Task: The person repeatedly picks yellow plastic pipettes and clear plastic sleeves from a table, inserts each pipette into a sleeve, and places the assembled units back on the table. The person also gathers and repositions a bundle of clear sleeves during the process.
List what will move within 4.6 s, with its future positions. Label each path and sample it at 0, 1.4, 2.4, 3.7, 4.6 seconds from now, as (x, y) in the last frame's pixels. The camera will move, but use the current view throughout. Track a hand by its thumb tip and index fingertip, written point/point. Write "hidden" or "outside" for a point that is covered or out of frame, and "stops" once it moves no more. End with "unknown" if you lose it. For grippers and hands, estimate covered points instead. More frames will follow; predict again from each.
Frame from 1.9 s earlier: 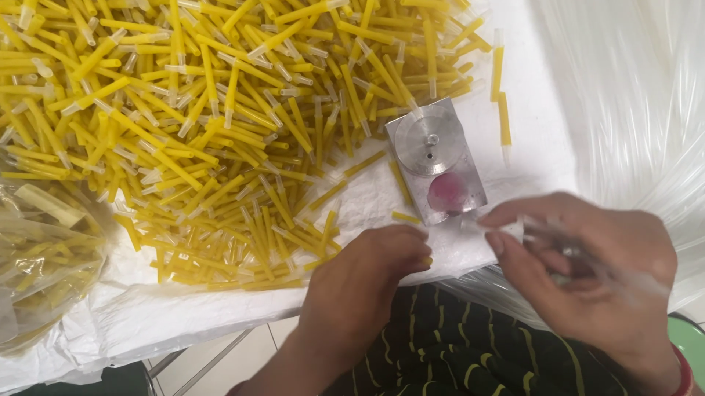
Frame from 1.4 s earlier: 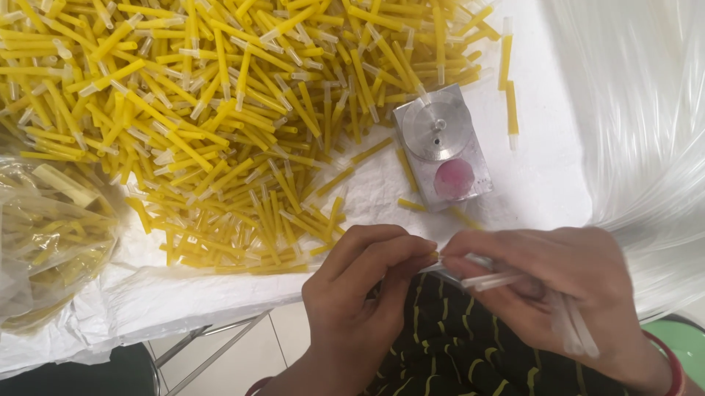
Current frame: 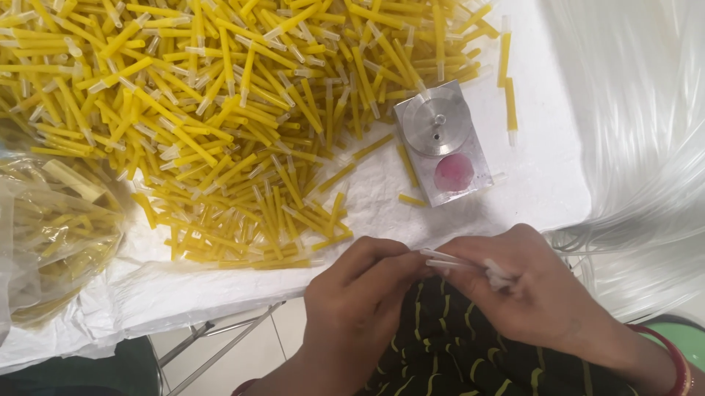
bundle of clear plastic sleeves: (485, 270) (549, 208) (526, 255) (588, 241) (562, 260)
yellow plastic pipette: hidden (425, 195) (442, 235) hidden hidden
left hand: (414, 273)/(420, 259) (417, 205)/(409, 187) (430, 248)/(437, 235) (293, 138)/(302, 120) (429, 224)/(425, 205)
right hand: (443, 268)/(429, 257) (493, 197)/(492, 181) (460, 240)/(453, 231) (534, 216)/(535, 198) (463, 225)/(468, 199)

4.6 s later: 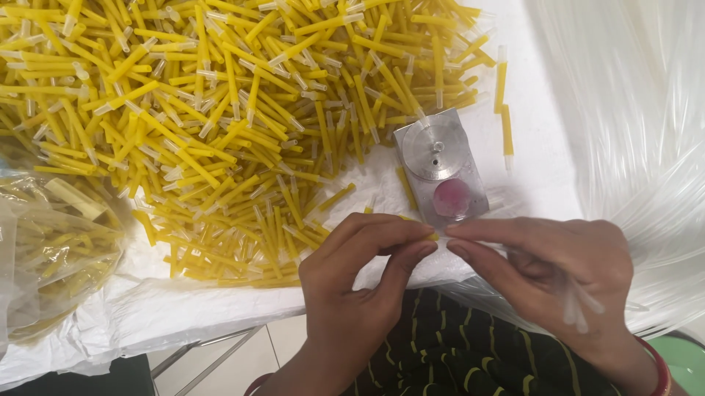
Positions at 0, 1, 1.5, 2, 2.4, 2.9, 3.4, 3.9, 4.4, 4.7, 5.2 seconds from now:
bundle of clear plastic sleeves: (556, 284) (502, 291) (506, 279) (584, 247) (582, 291) (570, 286) (550, 286) (519, 288) (570, 209) (533, 207) (527, 255)
yellow plastic pipette: (433, 235) (424, 238) (428, 254) hidden hidden hidden hidden hidden hidden hidden hidden
yellow plastic pipette: hidden hidden hidden hidden hidden hidden hidden hidden hidden (378, 154) (431, 248)
left hand: (426, 246)/(422, 228) (399, 256)/(412, 236) (412, 263)/(424, 249) (373, 304)/(380, 301) (499, 300)/(489, 230) (549, 312)/(542, 292) (539, 292)/(549, 262) (506, 287)/(514, 274) (353, 89)/(354, 76) (363, 185)/(375, 157) (424, 253)/(425, 234)
right hand: (460, 246)/(464, 221) (440, 256)/(444, 228) (443, 261)/(436, 253) (496, 242)/(474, 199) (535, 272)/(460, 240) (666, 227)/(523, 215) (616, 336)/(598, 151) (534, 329)/(535, 208) (541, 211)/(536, 201) (497, 215)/(504, 195) (472, 252)/(471, 233)

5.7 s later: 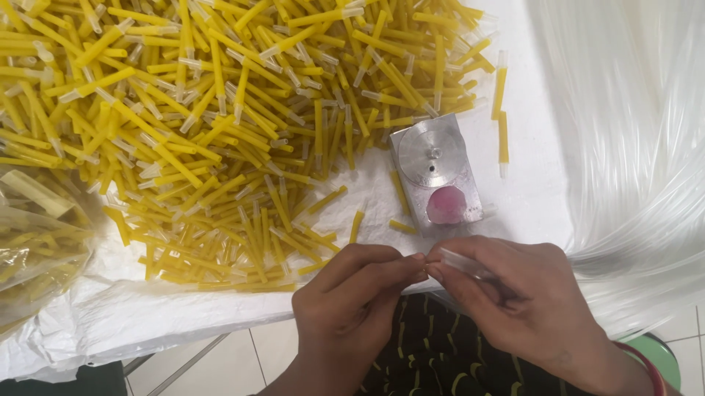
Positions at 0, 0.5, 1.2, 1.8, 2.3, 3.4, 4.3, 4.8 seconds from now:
bundle of clear plastic sleeves: (479, 273) (481, 282) (458, 309) (551, 240) (528, 279) (474, 271) (545, 242) (517, 225)
yellow plastic pipette: (326, 200) (326, 200) (326, 200) (342, 200) (430, 266) (437, 266) hidden hidden
left hand: (404, 276)/(415, 263) (407, 287)/(415, 268) (404, 340)/(411, 314) (337, 208)/(332, 198) (422, 273)/(419, 255) (418, 279)/(430, 264) (346, 141)/(329, 144) (356, 179)/(346, 161)
right hand: (442, 276)/(439, 254) (448, 287)/(437, 279) (457, 306)/(442, 292) (504, 247)/(506, 226) (477, 262)/(474, 243) (450, 274)/(432, 275) (510, 251)/(510, 231) (486, 219)/(489, 189)

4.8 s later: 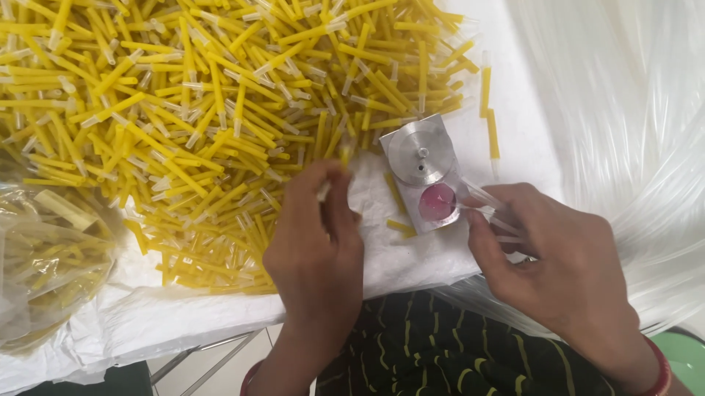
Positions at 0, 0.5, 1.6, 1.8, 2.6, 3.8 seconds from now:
bundle of clear plastic sleeves: (507, 222) (512, 265) (488, 290) (531, 292) (523, 240) (491, 291)
yellow plastic pipette: (344, 161) (424, 252) (430, 276) (418, 262) (373, 205) (373, 205)
yellow plastic pipette: hidden hidden hidden hidden (334, 137) (423, 264)
left hand: (345, 187)/(334, 171) (411, 259)/(416, 241) (416, 287)/(429, 274) (419, 305)/(411, 304) (329, 161)/(325, 144) (402, 276)/(412, 260)
right hand: (475, 218)/(477, 188) (456, 253)/(456, 232) (451, 287)/(435, 265) (508, 257)/(477, 259) (484, 211)/(494, 189) (435, 279)/(434, 259)

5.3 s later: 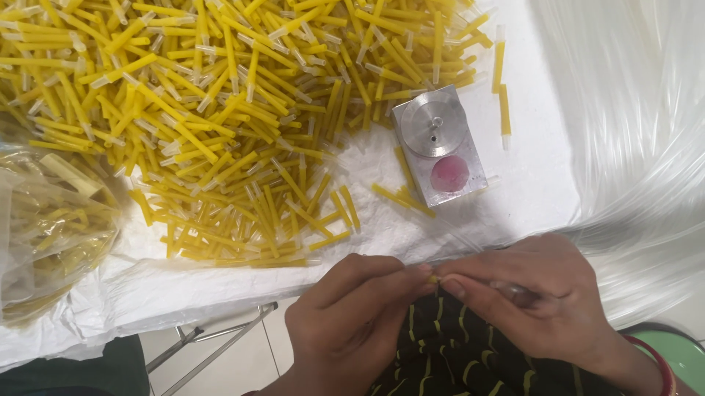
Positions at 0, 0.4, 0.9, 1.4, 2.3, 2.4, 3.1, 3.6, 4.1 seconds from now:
bundle of clear plastic sleeves: (509, 289) (504, 313) (550, 275) (584, 247) (535, 214) (537, 214) (557, 269) (505, 272) (491, 286)
yellow plastic pipette: hidden hidden hidden hidden (313, 176) (317, 181) (416, 242) (434, 248) (431, 261)
left hand: (415, 284)/(417, 266) (404, 286)/(406, 271) (473, 306)/(508, 256) (381, 362)/(391, 339) (322, 214)/(314, 186) (321, 211)/(307, 188) (390, 257)/(408, 228) (415, 257)/(423, 241) (415, 269)/(421, 251)
right hand: (450, 281)/(439, 265) (442, 299)/(426, 271) unknown

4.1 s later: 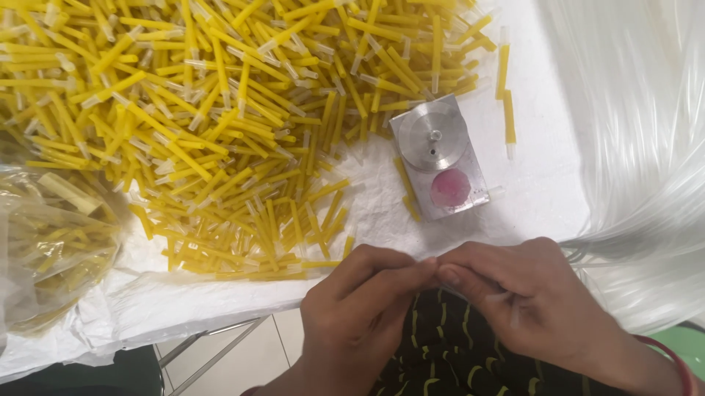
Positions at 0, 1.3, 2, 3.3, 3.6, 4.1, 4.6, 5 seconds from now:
bundle of clear plastic sleeves: (498, 295) (526, 297) (506, 288) (538, 280) (582, 246) (547, 214) (504, 269) (489, 265)
yellow plastic pipette: hidden (421, 273) (439, 272) (338, 238) (361, 204) stops
left hand: (417, 276)/(423, 258) (414, 281)/(416, 258) (425, 275)/(426, 265) (348, 276)/(355, 249) (338, 233)/(337, 209) (358, 256)/(377, 213) (410, 265)/(405, 244) (402, 267)/(413, 250)
right hand: (445, 274)/(434, 268) (471, 283)/(478, 259) (463, 277)/(444, 267) (491, 279)/(481, 258) (538, 257)/(532, 231) (510, 201)/(513, 184) (449, 260)/(452, 238) (443, 264)/(439, 248)

